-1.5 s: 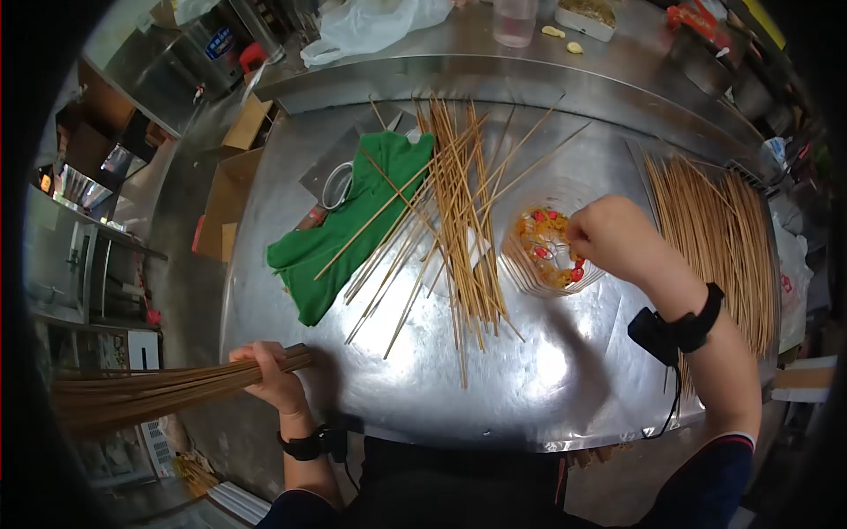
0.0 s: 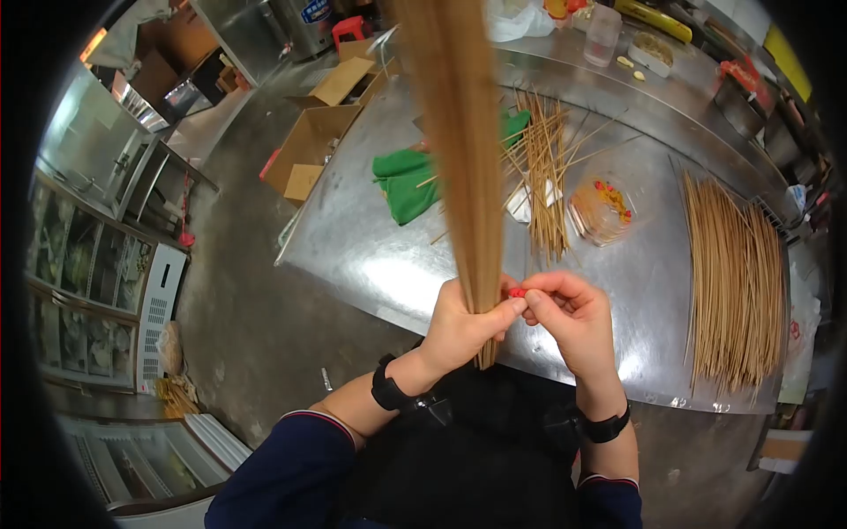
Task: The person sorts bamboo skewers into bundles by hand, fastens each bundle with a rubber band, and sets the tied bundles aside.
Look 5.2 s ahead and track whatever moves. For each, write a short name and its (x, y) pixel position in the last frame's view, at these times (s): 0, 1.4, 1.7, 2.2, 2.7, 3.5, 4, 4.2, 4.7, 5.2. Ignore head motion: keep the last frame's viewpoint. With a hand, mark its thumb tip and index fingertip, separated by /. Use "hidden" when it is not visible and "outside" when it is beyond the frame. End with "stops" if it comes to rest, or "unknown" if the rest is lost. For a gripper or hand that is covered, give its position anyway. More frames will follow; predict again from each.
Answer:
bundle of bamboo skewers: (464, 179) (350, 204) (360, 220) (396, 244) (392, 215) (403, 241) (398, 189) (389, 214) (492, 210) (635, 489)
red rubber band: (516, 292) (523, 309) (467, 316) (482, 300) (485, 296) (435, 286) (483, 328) (471, 352) hidden hidden
left hand: (518, 297)/(518, 292) (420, 229)/(415, 254) (400, 214)/(404, 239) (430, 239)/(436, 259) (442, 243)/(437, 264) (403, 201)/(403, 226) (476, 253)/(477, 251) (423, 209)/(425, 209) (550, 239)/(555, 220) (549, 358)/(549, 354)
right hand: (534, 290)/(527, 278) (490, 322)/(501, 256) (443, 326)/(458, 278) (479, 268)/(478, 236) (549, 264)/(530, 240) (456, 293)/(450, 269) (463, 339)/(464, 321) (448, 358)/(460, 334) (532, 353)/(540, 322) (584, 517)/(589, 520)

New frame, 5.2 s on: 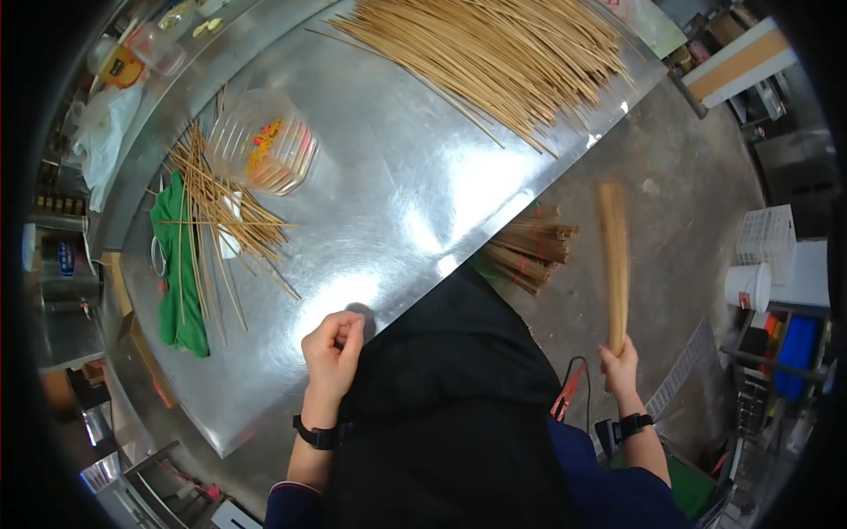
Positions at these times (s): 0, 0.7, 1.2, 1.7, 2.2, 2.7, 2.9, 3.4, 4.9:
bundle of bamboo skewers: (615, 271) (523, 237) hidden hidden hidden hidden hidden hidden hidden
bundle of bamboo skewers: hidden hidden hidden hidden hidden hidden hidden (421, 40) (156, 396)
left hand: (359, 321)/(355, 317) (354, 306)/(351, 303) (347, 332)/(342, 333) (179, 390)/(169, 390) (240, 358)/(216, 350) (285, 337)/(261, 329) (288, 338)/(267, 330) (283, 342)/(274, 338) (179, 399)/(181, 372)
right hand: (601, 340)/(611, 335) (549, 226)/(545, 222) (512, 257)/(508, 245) (461, 298)/(455, 286) (454, 247)/(449, 234) (454, 81)/(476, 42) (450, 87)/(468, 46) (465, 71)/(470, 56) (269, 428)/(269, 411)

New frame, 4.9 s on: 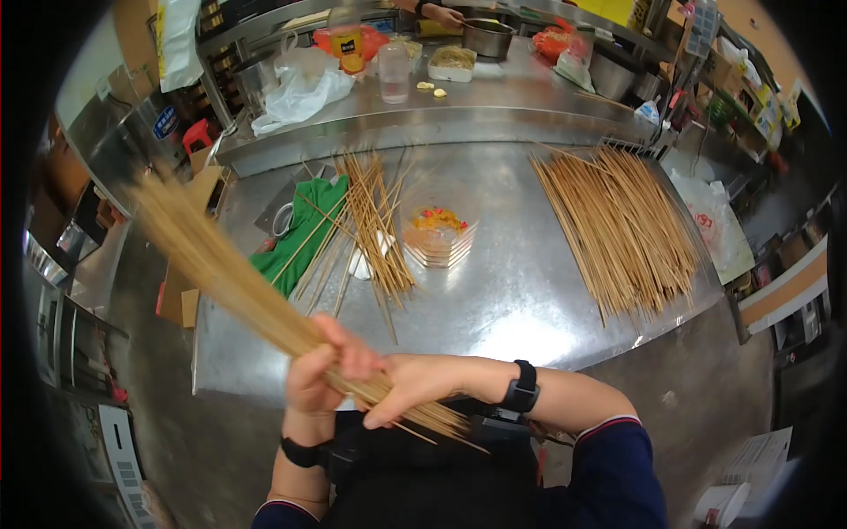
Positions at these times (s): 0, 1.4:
bundle of bamboo skewers: (281, 319) (217, 429)
left hand: (325, 340)/(343, 325) (258, 479)/(228, 462)
right hand: (365, 408)/(359, 399) (311, 435)/(300, 426)

